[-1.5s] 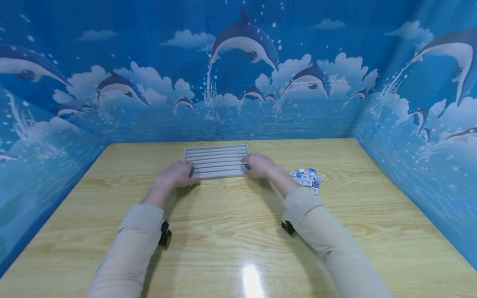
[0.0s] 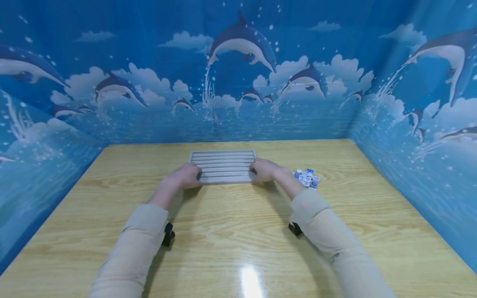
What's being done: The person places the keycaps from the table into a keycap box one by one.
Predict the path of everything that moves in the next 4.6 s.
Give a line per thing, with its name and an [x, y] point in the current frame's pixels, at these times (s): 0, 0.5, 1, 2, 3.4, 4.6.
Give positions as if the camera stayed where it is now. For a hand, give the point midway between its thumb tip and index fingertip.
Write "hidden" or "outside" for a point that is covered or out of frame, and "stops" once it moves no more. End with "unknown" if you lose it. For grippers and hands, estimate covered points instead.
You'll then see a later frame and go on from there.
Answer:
gray slotted keycap tray: [224, 166] [231, 169] [237, 170] [241, 177] [246, 180] [246, 181]
left hand: [199, 183] [207, 185] [213, 185] [215, 191] [220, 195] [220, 197]
right hand: [250, 177] [258, 179] [265, 182] [271, 188] [282, 180] [310, 171]

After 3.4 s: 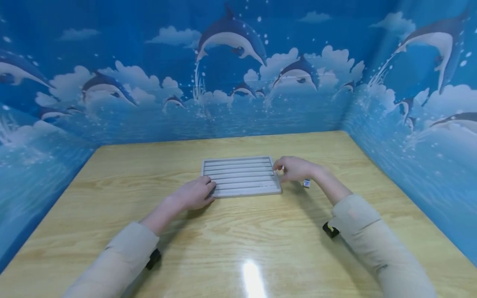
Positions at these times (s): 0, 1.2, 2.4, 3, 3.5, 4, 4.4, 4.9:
blue keycap: hidden [303, 165] [292, 157] [274, 152] [247, 151] [223, 157] [215, 161] [209, 161]
right hand: [276, 175] [303, 164] [290, 158] [271, 154] [244, 153] [220, 158] [212, 162] [209, 162]

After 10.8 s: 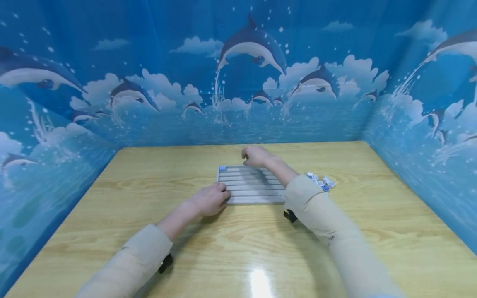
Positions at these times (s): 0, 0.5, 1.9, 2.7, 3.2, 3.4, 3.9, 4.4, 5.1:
white keycap: hidden hidden [293, 162] [274, 158] [266, 161] [261, 162] [252, 164] [244, 164] [231, 168]
right hand: [242, 160] [278, 165] [291, 162] [270, 158] [262, 161] [258, 163] [247, 166] [240, 165] [229, 168]

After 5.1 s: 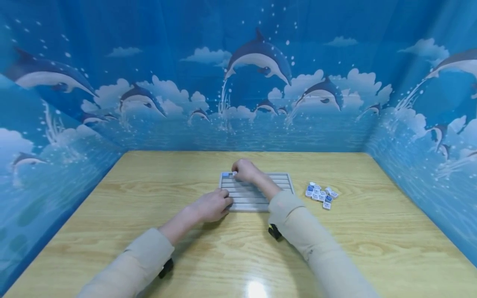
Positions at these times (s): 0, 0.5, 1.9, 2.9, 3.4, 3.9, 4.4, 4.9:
right hand: [233, 174] [232, 175] [232, 176] [229, 175] [232, 174] [246, 173] [276, 178] [303, 193]

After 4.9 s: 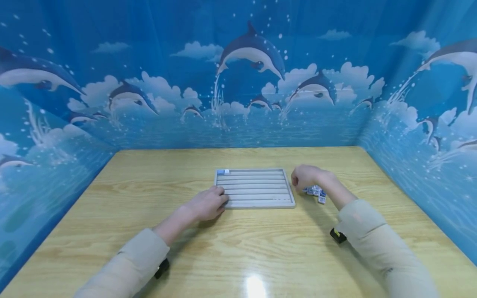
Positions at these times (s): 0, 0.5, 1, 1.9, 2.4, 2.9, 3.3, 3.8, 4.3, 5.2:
white keycap: hidden hidden hidden [287, 170] [282, 171] [274, 170] [262, 169] [248, 169] [244, 170] [240, 168]
right hand: [298, 189] [303, 191] [296, 186] [283, 172] [280, 172] [271, 170] [260, 170] [245, 173] [241, 171] [238, 167]

